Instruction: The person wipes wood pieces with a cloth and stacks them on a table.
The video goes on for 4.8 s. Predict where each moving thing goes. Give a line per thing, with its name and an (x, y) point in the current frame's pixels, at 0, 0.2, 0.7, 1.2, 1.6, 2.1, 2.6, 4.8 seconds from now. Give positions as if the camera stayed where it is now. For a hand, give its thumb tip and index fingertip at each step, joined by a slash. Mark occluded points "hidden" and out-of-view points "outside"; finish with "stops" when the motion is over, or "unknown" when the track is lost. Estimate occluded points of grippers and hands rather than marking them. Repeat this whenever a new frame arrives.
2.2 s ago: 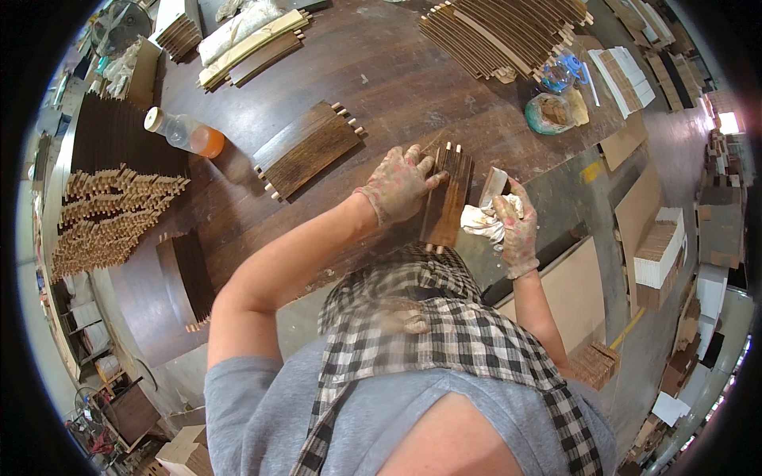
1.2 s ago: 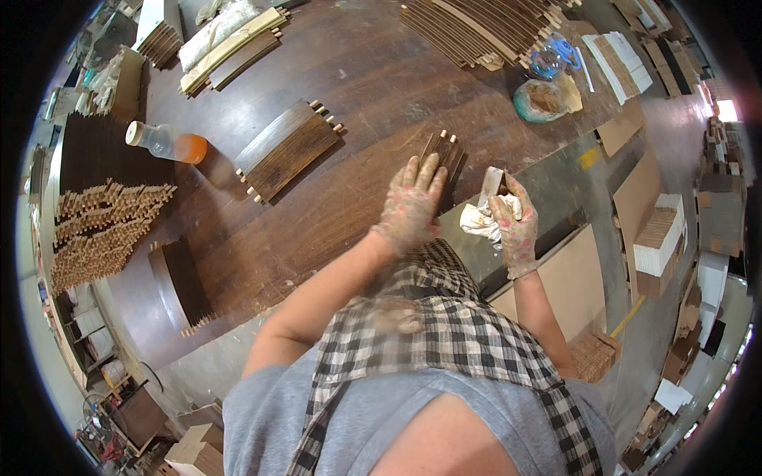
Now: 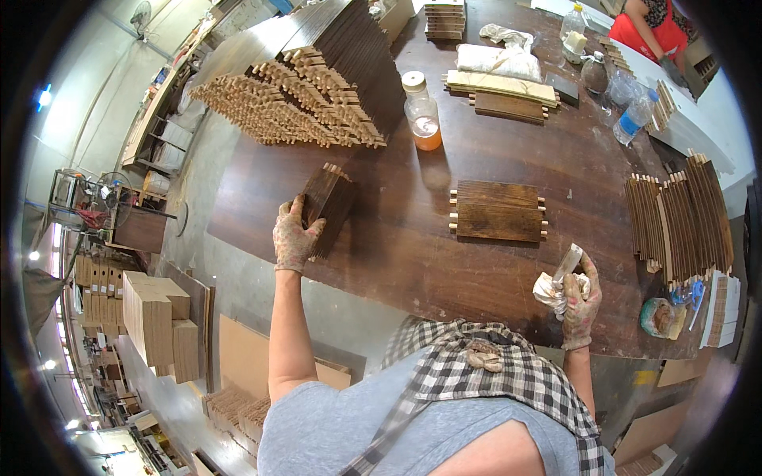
dark wood slat with dowels: (498, 223) (498, 223) (515, 247) (523, 275) (525, 275) (528, 274) (527, 273) (545, 284)
stained white cloth: (552, 290) (553, 289) (562, 293) (565, 314) (554, 319) (569, 321) (561, 319) (522, 301)
small sanding block: (569, 262) (569, 259) (580, 268) (569, 290) (554, 297) (579, 300) (570, 295) (515, 278)
left hand: (320, 224)/(299, 196) (337, 213)/(314, 178) (494, 270)/(510, 233) (484, 293)/(497, 258) (483, 292)/(498, 260) (483, 290)/(500, 260) (486, 289)/(500, 260) (496, 285)/(501, 234)
right hand: (567, 276)/(578, 253) (566, 271)/(576, 251) (576, 277)/(588, 261) (565, 302)/(583, 283) (549, 312)/(568, 288) (565, 310)/(587, 292) (561, 308)/(582, 291) (514, 296)/(530, 272)

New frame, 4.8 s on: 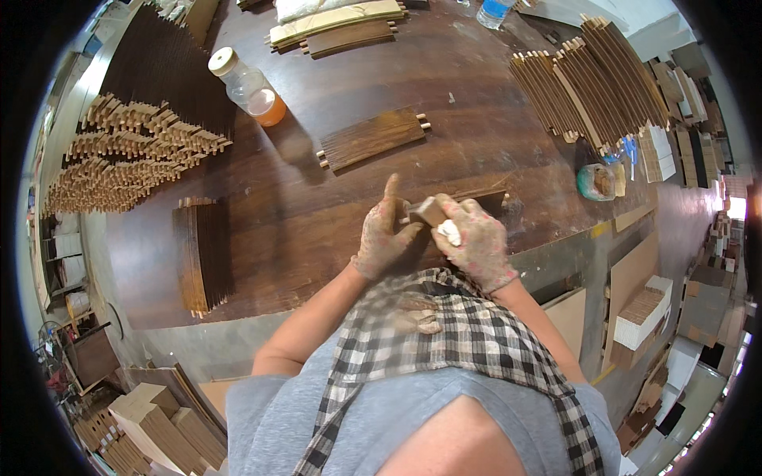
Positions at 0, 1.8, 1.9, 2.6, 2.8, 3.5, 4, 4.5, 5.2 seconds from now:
dark wood slat with dowels: (464, 202) (452, 203) (452, 203) (454, 223) (474, 204) (449, 206) (462, 199) (469, 190) (468, 203)
stained white cloth: (449, 232) (491, 229) (486, 232) (479, 201) (539, 179) (498, 197) (502, 169) (527, 174) (495, 148)
small sanding block: (430, 212) (483, 203) (478, 205) (492, 178) (555, 161) (516, 172) (513, 148) (542, 155) (509, 113)
left hand: (413, 225)/(393, 173) (423, 224)/(422, 201) (422, 224)/(420, 201) (433, 239)/(432, 222) (432, 236)/(431, 221) (417, 216)/(401, 203) (425, 232)/(424, 190) (450, 214)/(449, 180) (431, 195)/(453, 190)
right hand: (438, 231)/(443, 198) (489, 221)/(505, 191) (480, 224)/(495, 192) (472, 197)/(505, 167) (537, 172)/(566, 153) (504, 186)/(541, 162) (499, 162)/(522, 143) (522, 164)/(548, 148) (487, 149)/(532, 103)

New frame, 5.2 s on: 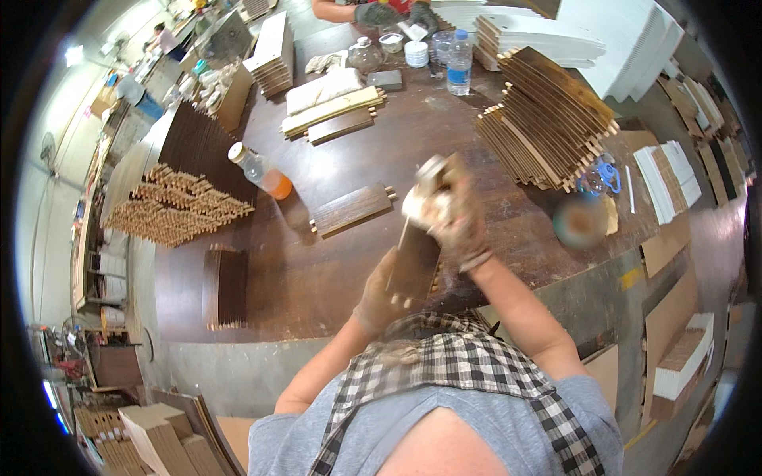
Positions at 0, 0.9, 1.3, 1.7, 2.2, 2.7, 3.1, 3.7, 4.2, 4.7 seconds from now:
dark wood slat with dowels: (416, 256) (362, 266) (211, 272) (217, 281) (208, 286) stops
dark wood slat with dowels: (352, 209) (352, 209) (352, 209) (352, 209) (352, 209) (388, 267) (404, 263) (407, 259) (398, 259) (397, 261)
stained white cloth: (424, 205) (412, 266) (409, 274) (410, 276) (410, 266) (409, 241) (452, 220) (451, 220) (433, 233) (430, 231)
small sanding block: (433, 173) (411, 235) (411, 243) (411, 246) (408, 236) (412, 212) (460, 198) (458, 192) (438, 206) (435, 204)
left hand: (389, 252)/(413, 248) (379, 297)/(348, 265) (228, 297)/(204, 272) (226, 293)/(202, 274) (325, 241)/(309, 208) (386, 291)/(356, 246) (390, 295)/(358, 250) (398, 291)/(399, 271) (410, 286)/(410, 280) (418, 283)/(416, 278)
right hand: (421, 207)/(451, 159) (414, 252)/(417, 215) (412, 259)/(418, 225) (412, 262)/(419, 229) (409, 252)/(417, 222) (408, 234)/(422, 204) (448, 217)/(460, 187) (456, 210)/(474, 182) (437, 215)/(453, 194) (434, 214)/(447, 193)

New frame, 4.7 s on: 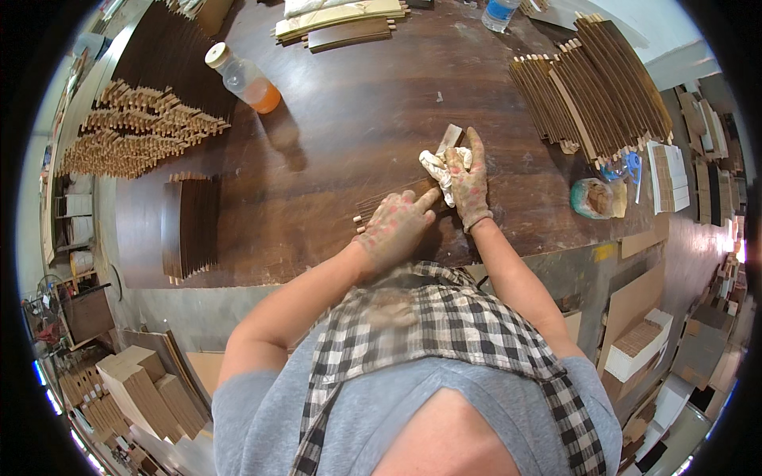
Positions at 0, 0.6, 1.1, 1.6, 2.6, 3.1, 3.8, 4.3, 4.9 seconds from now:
dark wood slat with dowels: (402, 200) (413, 200) (395, 208) (400, 204) (416, 205) (428, 206) (426, 216) (425, 217) (420, 218)
stained white cloth: (439, 169) (461, 166) (437, 196) (460, 195) (459, 172) (503, 195) (487, 180) (484, 206) (474, 210)
small sanding block: (450, 140) (471, 136) (430, 163) (445, 176) (470, 148) (521, 166) (501, 155) (498, 180) (464, 190)
left hand: (421, 226)/(418, 220) (418, 226)/(417, 222) (377, 234)/(358, 196) (379, 228)/(367, 214) (385, 231)/(374, 200) (381, 226)/(390, 205) (393, 246)/(378, 195) (395, 244)/(386, 193) (393, 249)/(391, 220)
right hand: (448, 152)/(464, 131) (467, 146)/(478, 127) (435, 177)/(439, 152) (452, 189)/(451, 166) (456, 168)/(480, 142) (512, 182)/(538, 161) (478, 174)/(512, 149) (487, 196)/(512, 175) (470, 201)/(478, 186)

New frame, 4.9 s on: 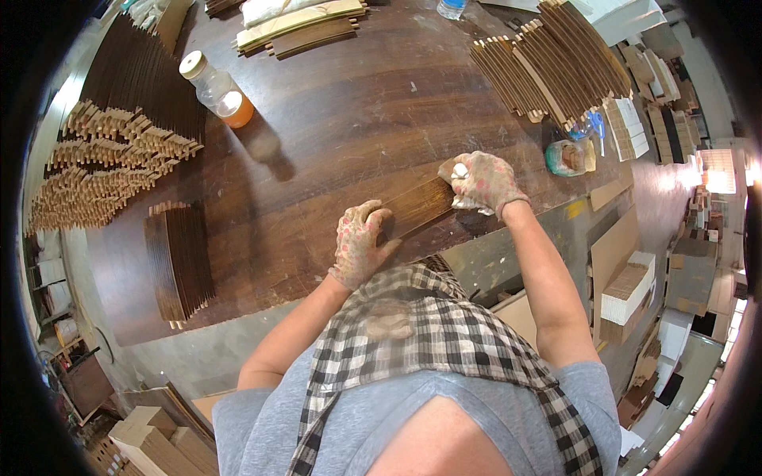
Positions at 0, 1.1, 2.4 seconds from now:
dark wood slat with dowels: (418, 205) (406, 202) (392, 208)
stained white cloth: (463, 188) (454, 188) (416, 200)
small sanding block: (450, 171) (453, 159) (393, 177)
left hand: (394, 241)/(388, 212) (387, 243)/(387, 228) (385, 240)/(386, 228)
right hand: (458, 181)/(462, 166) (443, 183)/(452, 160) (399, 189)/(395, 171)

